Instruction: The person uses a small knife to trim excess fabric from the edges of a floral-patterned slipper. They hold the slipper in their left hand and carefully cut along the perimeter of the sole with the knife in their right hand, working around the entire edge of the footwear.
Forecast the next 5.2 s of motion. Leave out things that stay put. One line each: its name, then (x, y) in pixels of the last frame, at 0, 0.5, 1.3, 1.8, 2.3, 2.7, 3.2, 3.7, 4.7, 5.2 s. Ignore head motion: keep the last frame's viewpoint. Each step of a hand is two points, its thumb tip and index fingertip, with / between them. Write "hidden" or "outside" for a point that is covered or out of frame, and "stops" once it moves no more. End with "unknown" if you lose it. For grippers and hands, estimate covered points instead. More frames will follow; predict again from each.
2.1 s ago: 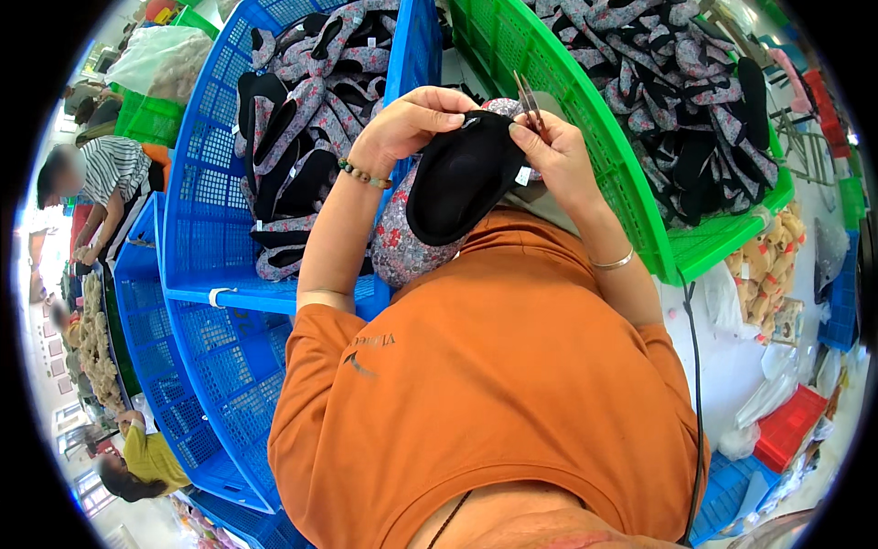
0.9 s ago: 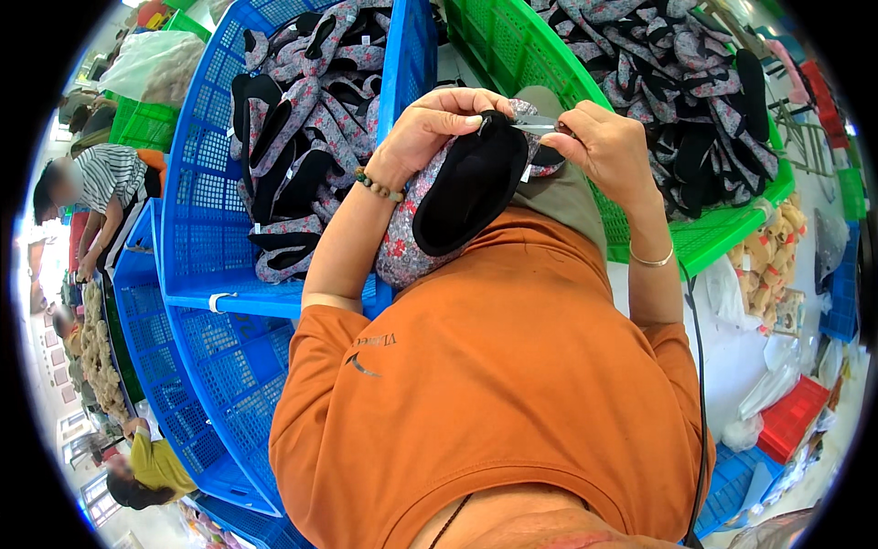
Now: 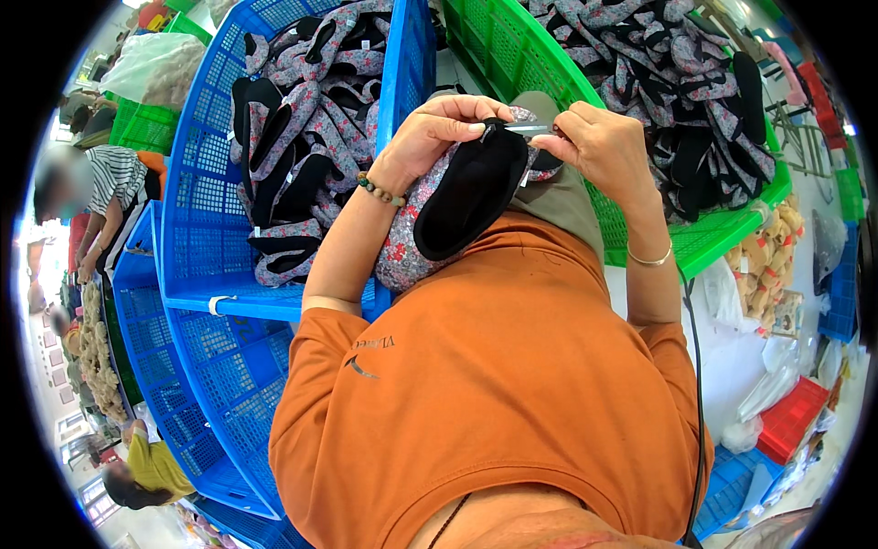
floral slipper with black lining: (454, 202) (457, 205) (460, 206) (463, 207) (465, 208) (467, 208) stops
small metal thread snips: (546, 129) (552, 133) (557, 145) (563, 146) (555, 146) (552, 141) (594, 126) (562, 122) (551, 157) (549, 156)
left hand: (480, 130)/(494, 126) (488, 137)/(499, 133) (497, 139)/(505, 137) (502, 145)/(511, 142) (505, 146)/(511, 145) (507, 147)/(514, 145) (513, 150)/(519, 146) (505, 168)/(518, 158) (497, 162)/(518, 144) (494, 165)/(517, 143)
right hand: (539, 142)/(577, 137) (543, 144)/(577, 143) (545, 155)/(582, 163) (557, 160)/(591, 161) (545, 161)/(580, 161) (531, 147)/(552, 136) (564, 116)/(578, 118) (538, 141)/(542, 137) (543, 171)/(573, 160) (542, 171)/(564, 154)

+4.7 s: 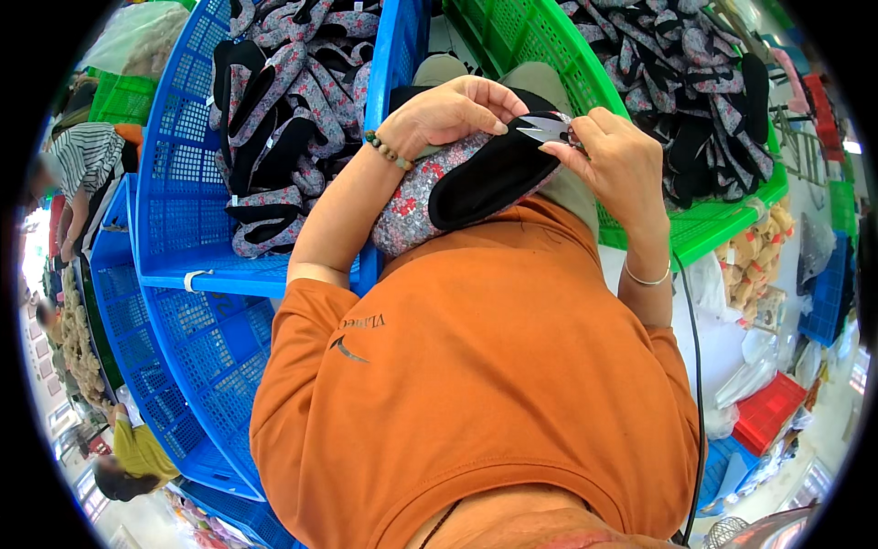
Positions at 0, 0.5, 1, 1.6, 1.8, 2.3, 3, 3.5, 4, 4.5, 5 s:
small metal thread snips: (561, 130) (558, 130) (558, 133) (561, 140) (555, 148) (557, 132) (569, 144) (596, 117) (530, 139) (604, 126) (575, 121)
right hand: (552, 145)/(584, 137) (550, 145)/(574, 128) (550, 149)/(569, 131) (553, 155)/(583, 153) (548, 162)/(577, 155) (547, 148)/(575, 143) (557, 156)/(592, 158) (562, 100)/(583, 106) (546, 144)/(548, 131) (575, 115)/(579, 111) (549, 121)/(555, 106)

